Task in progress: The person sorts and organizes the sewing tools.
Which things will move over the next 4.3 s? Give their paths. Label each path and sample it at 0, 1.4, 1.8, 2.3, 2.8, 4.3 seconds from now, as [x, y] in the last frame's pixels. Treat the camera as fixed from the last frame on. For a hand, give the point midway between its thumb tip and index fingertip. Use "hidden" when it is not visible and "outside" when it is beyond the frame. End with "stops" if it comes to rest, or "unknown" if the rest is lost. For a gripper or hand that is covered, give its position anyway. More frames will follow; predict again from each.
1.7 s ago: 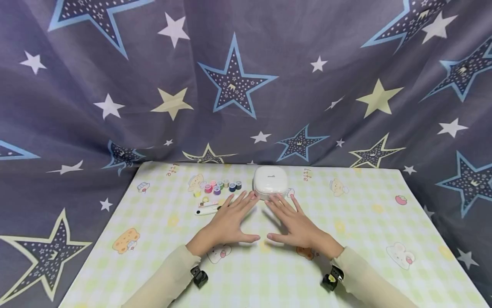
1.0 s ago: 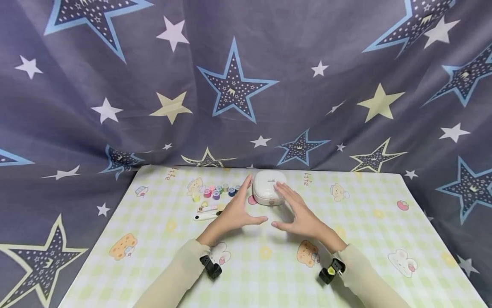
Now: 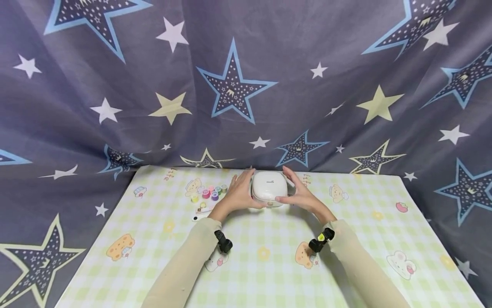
white sewing box with hinged lid: [270, 188] [270, 189] [272, 194] [274, 201] stops
left hand: [254, 185] [257, 188] [258, 193] [261, 200] stops
right hand: [273, 181] [271, 187] [273, 191] [276, 199] [272, 200] [270, 200]

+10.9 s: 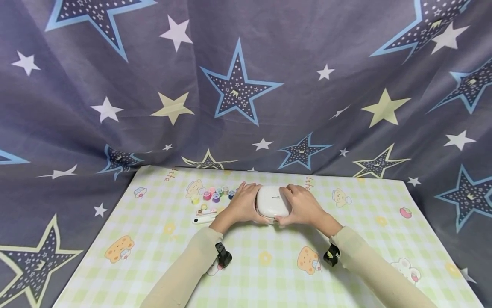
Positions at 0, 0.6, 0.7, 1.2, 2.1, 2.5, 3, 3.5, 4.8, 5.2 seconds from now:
right hand: [272, 203] [272, 203] [272, 203] [272, 203] [272, 201] [273, 202] [279, 208] [278, 208] [282, 206] [286, 188]

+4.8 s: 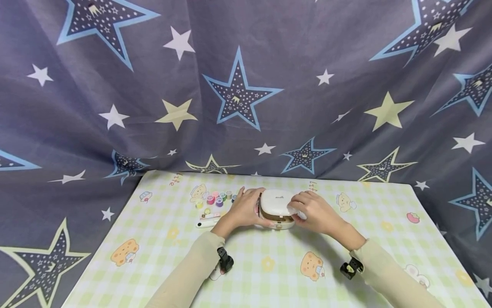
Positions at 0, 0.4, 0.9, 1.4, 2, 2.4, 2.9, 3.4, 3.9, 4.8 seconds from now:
right hand: [284, 210] [288, 191] [287, 174] [289, 174] [289, 168] [288, 166] stops

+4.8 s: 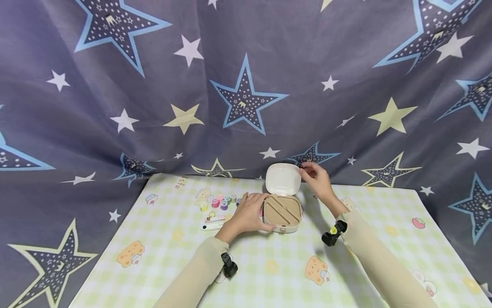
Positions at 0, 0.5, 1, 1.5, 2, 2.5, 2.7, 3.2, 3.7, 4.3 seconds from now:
right hand: [293, 166] [290, 172] [282, 194] [278, 209] stops

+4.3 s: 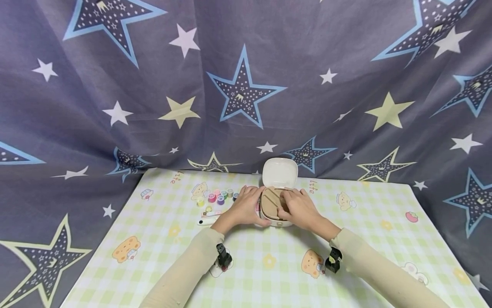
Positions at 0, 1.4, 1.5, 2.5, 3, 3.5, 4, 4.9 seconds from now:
brown slotted insert tray: [278, 204] [319, 191] [319, 191] [317, 196] stops
right hand: [274, 203] [315, 190] [315, 190] [312, 198] [312, 198] [306, 190] [294, 186] [289, 196]

